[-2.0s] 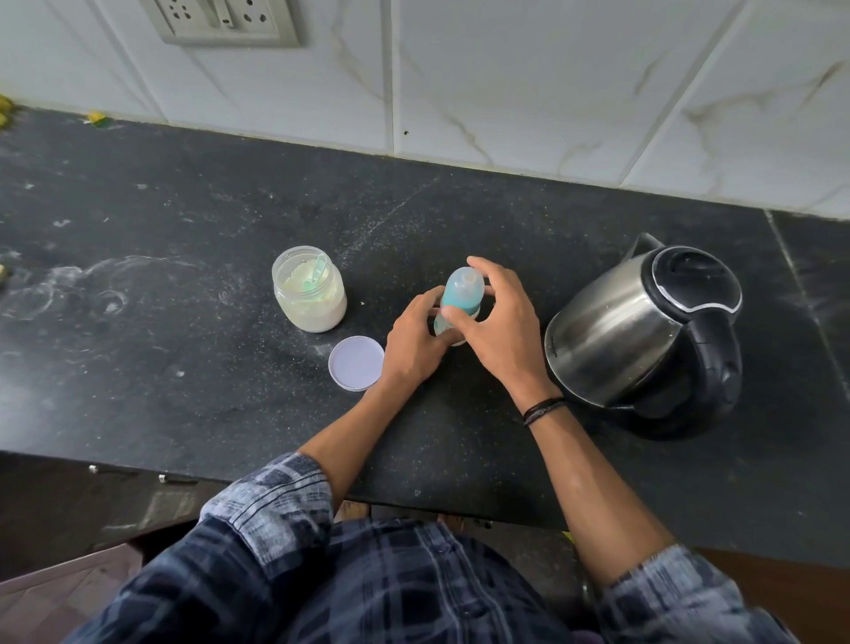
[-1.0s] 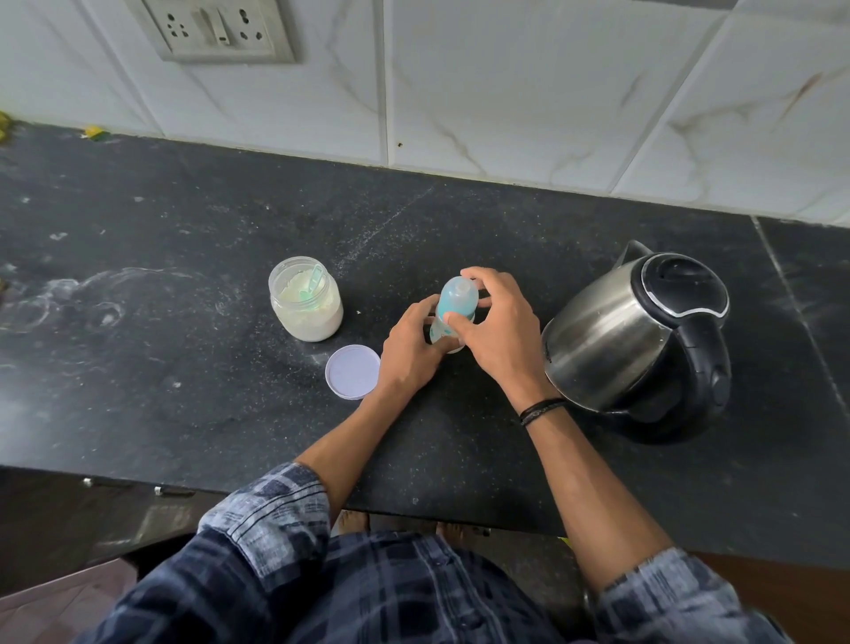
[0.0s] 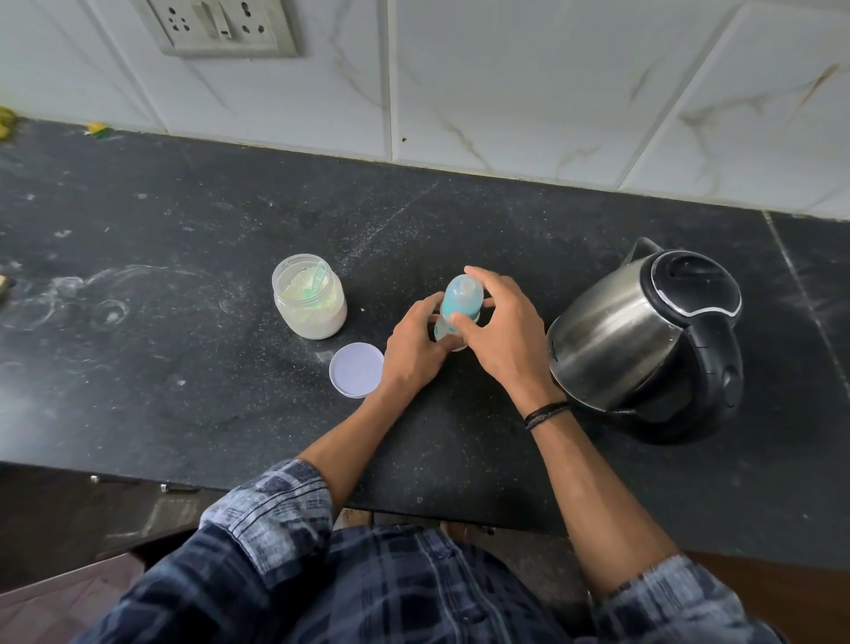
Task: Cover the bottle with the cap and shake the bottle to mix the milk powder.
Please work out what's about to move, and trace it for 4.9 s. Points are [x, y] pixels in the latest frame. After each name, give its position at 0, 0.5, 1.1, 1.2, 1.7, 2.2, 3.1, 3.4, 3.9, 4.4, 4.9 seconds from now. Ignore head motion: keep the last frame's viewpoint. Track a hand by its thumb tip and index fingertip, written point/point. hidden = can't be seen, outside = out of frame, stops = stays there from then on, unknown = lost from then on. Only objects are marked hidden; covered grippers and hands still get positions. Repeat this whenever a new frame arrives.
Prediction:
baby bottle with teal collar and clear cap: [458, 312] [459, 312] [460, 312] [459, 312] [459, 311] [458, 311] [456, 312] [457, 309] [457, 311] [455, 314] [547, 265]
left hand: [462, 335]/[444, 294] [462, 335]/[443, 294] [461, 333]/[444, 292] [460, 332]/[445, 292] [457, 327]/[451, 294] [459, 330]/[450, 295] [454, 327]/[448, 298] [456, 325]/[448, 299] [454, 344]/[444, 297] [403, 357]/[404, 336] [421, 380]/[415, 359]
right hand: [452, 319]/[471, 267] [444, 318]/[472, 273] [450, 324]/[468, 271] [445, 323]/[471, 273] [447, 327]/[474, 278] [440, 325]/[471, 268] [443, 326]/[464, 277] [441, 323]/[467, 277] [437, 326]/[472, 262] [439, 340]/[470, 272] [499, 271]/[611, 244]

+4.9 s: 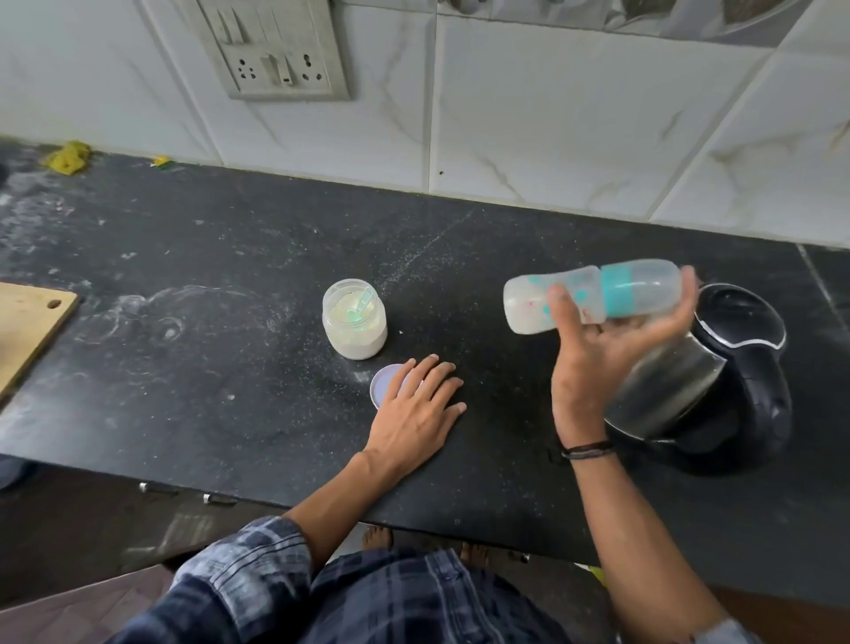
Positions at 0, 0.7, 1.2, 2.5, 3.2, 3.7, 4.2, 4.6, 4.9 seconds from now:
baby bottle with teal collar and clear cap: [591, 295] [520, 316] [522, 301] [530, 297] [591, 280] [575, 288] [567, 296] [543, 292] [545, 298]
right hand: [544, 300]/[654, 276] [503, 308]/[587, 272] [504, 284]/[590, 246] [517, 278]/[603, 243] [556, 265]/[655, 255] [545, 270]/[636, 256] [543, 273]/[637, 259] [534, 270]/[614, 241] [532, 275]/[614, 245]

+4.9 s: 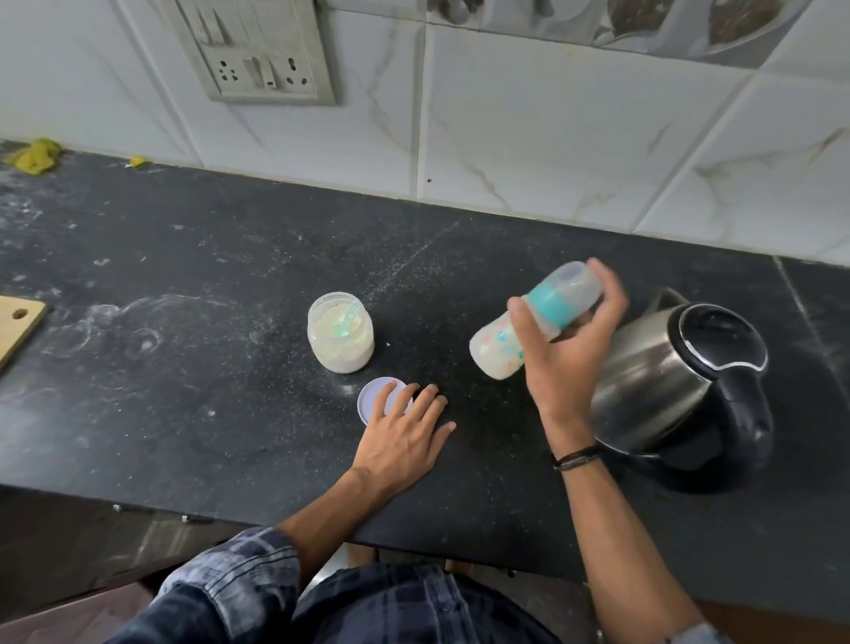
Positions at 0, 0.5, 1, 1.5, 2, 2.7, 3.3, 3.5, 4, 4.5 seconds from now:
baby bottle with teal collar and clear cap: [535, 319] [536, 317] [545, 308] [572, 303] [584, 301] [546, 316] [583, 307] [601, 305] [561, 309] [543, 299]
right hand: [523, 296]/[604, 267] [527, 292]/[608, 264] [531, 287]/[611, 261] [548, 282]/[635, 261] [557, 282]/[646, 271] [535, 288]/[605, 266] [560, 283]/[644, 269] [584, 282]/[675, 273] [548, 282]/[637, 262] [532, 272]/[621, 242]

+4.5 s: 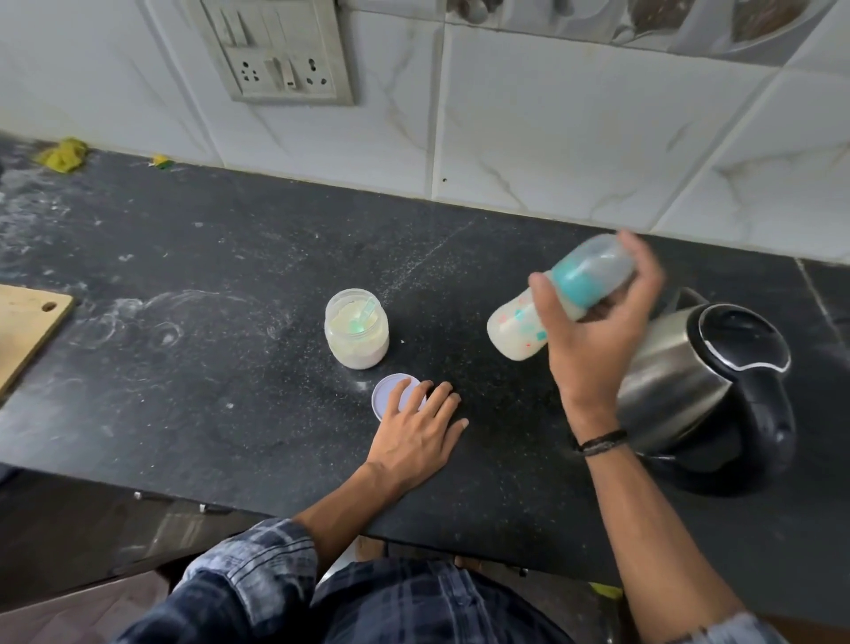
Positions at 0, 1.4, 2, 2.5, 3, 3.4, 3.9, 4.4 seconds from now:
baby bottle with teal collar and clear cap: [560, 296] [584, 289] [612, 266] [596, 292] [572, 288] [605, 277] [591, 284] [586, 283]
right hand: [550, 269]/[641, 239] [560, 266]/[658, 248] [581, 245]/[685, 233] [575, 270]/[671, 254] [554, 267]/[644, 237] [571, 250]/[678, 232] [562, 270]/[654, 249] [564, 259]/[661, 236]

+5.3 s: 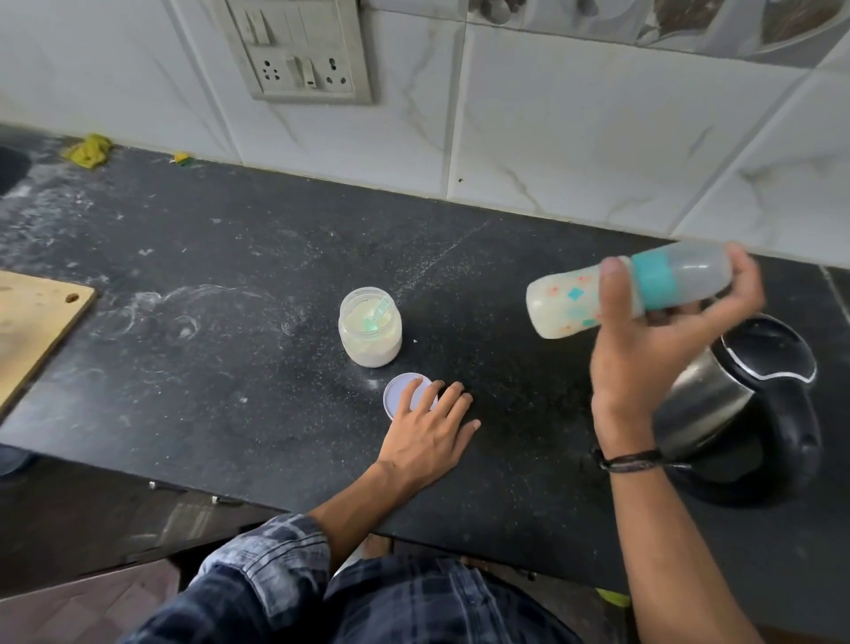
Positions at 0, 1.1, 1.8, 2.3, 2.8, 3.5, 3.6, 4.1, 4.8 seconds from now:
baby bottle with teal collar and clear cap: [628, 287] [628, 287] [548, 330] [500, 371] [508, 363] [556, 300] [634, 283] [594, 306] [566, 293]
right hand: [598, 262]/[700, 249] [590, 265]/[698, 249] [523, 320]/[594, 282] [474, 380]/[513, 333] [481, 380]/[538, 325] [528, 303]/[641, 249] [569, 288]/[696, 267] [553, 304]/[674, 275] [548, 293]/[658, 259]

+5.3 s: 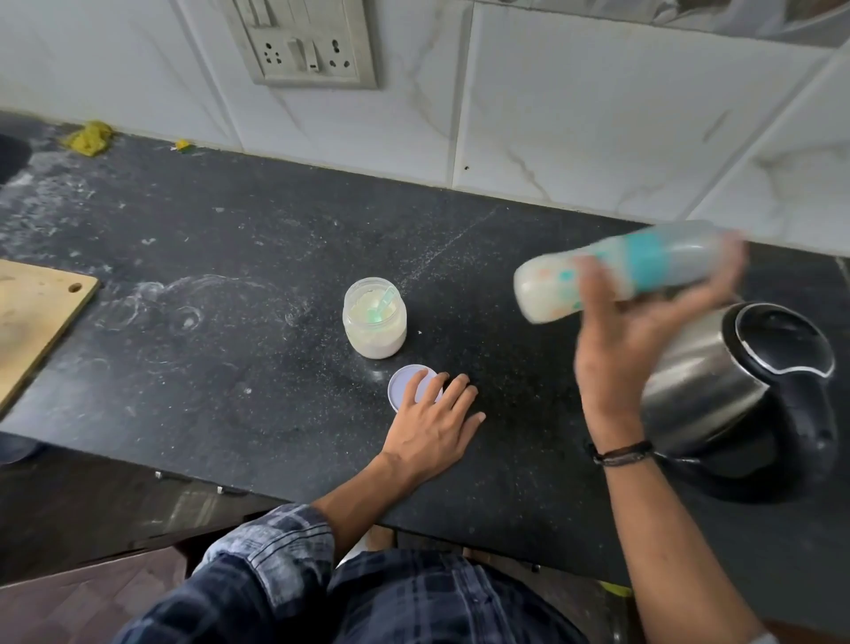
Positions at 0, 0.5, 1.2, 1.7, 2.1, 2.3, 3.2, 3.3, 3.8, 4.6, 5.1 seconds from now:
baby bottle with teal collar and clear cap: [618, 270] [628, 279] [576, 286] [559, 295] [631, 282] [588, 295] [615, 280] [606, 280] [636, 287] [639, 301] [595, 303]
right hand: [583, 266]/[706, 242] [592, 270]/[699, 255] [553, 279]/[660, 240] [545, 288]/[644, 247] [591, 285]/[695, 269] [572, 286]/[677, 262] [591, 276]/[695, 256] [584, 275]/[685, 249] [597, 290]/[698, 270] [612, 299]/[717, 289] [582, 293]/[685, 270]

